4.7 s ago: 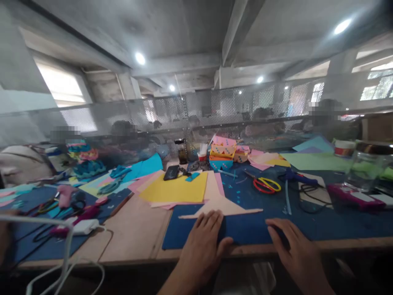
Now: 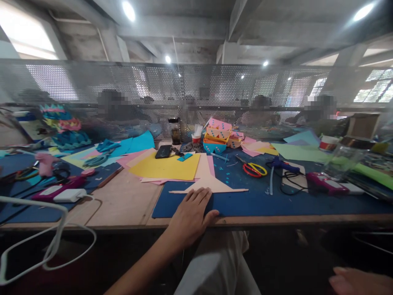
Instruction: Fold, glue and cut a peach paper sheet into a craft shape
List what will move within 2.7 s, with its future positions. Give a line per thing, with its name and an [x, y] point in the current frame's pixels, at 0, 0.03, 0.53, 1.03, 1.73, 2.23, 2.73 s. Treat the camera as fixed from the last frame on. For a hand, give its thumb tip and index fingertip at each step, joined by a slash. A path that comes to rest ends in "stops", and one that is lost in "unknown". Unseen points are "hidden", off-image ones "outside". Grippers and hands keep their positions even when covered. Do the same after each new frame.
left hand: [217, 212]/[213, 192] [217, 212]/[213, 192] [217, 212]/[213, 192] [217, 213]/[213, 192] [212, 216]/[213, 183] [202, 204]/[207, 195] [196, 195]/[204, 192]

